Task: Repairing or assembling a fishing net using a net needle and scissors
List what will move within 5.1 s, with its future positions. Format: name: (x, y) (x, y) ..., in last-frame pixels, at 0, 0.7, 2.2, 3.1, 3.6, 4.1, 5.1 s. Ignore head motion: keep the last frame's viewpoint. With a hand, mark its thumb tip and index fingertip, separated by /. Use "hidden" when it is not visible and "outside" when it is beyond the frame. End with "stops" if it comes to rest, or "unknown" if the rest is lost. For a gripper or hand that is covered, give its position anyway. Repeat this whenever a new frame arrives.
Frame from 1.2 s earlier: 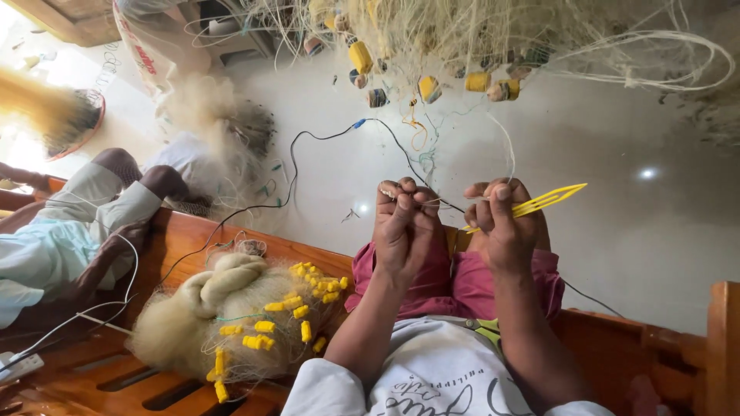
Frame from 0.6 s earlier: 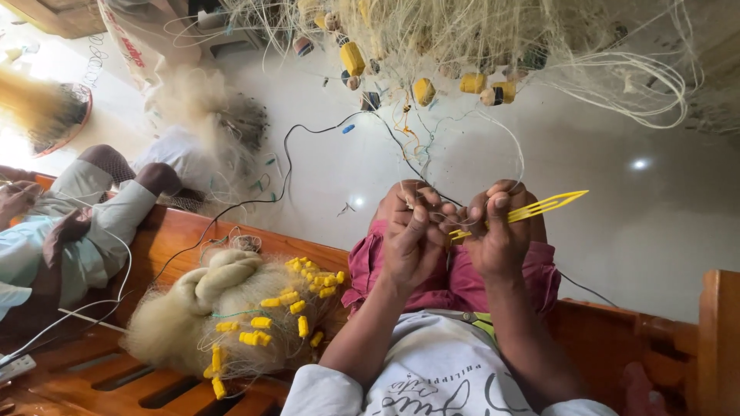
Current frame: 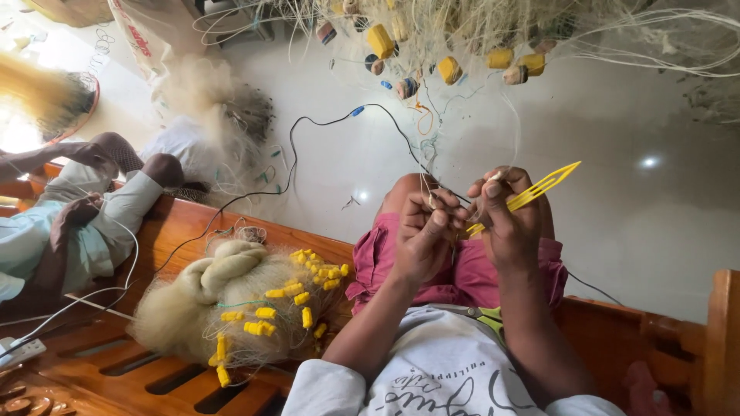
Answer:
yellow plastic net needle: (524, 199) (535, 224) (684, 257) (521, 233) (519, 222) (506, 218) (509, 217)
white edge cord of fishing net: (451, 206) (496, 195) (448, 215) (434, 212) stops
left hand: (442, 212)/(433, 207) (526, 264)/(505, 227) (480, 233)/(453, 230) (469, 231)/(439, 231) (457, 225)/(443, 224) stops
right hand: (492, 184)/(495, 177) (532, 233)/(522, 211) outside (495, 239)/(502, 209) (475, 221)/(476, 220) (470, 223)/(472, 224) (469, 224)/(472, 222)

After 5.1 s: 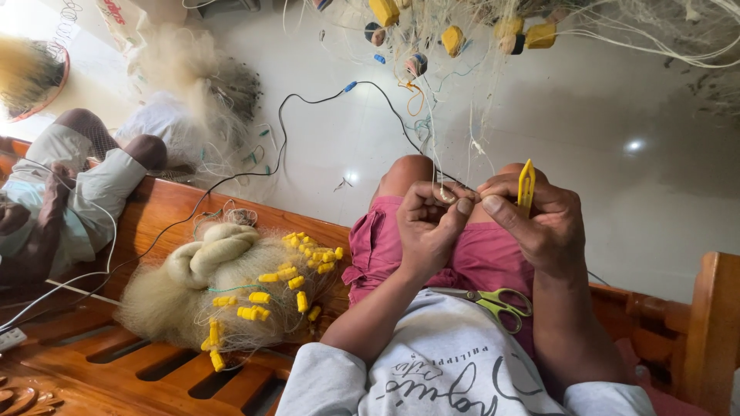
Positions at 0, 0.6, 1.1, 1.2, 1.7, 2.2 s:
yellow plastic net needle: (526, 192) (499, 190) (465, 199) (466, 262) (494, 220) (544, 242)
right hand: (483, 199)/(486, 198) (520, 188)/(515, 171) (468, 214)/(462, 206) (468, 272)/(455, 273) (495, 228)/(491, 218) (543, 231)/(552, 211)

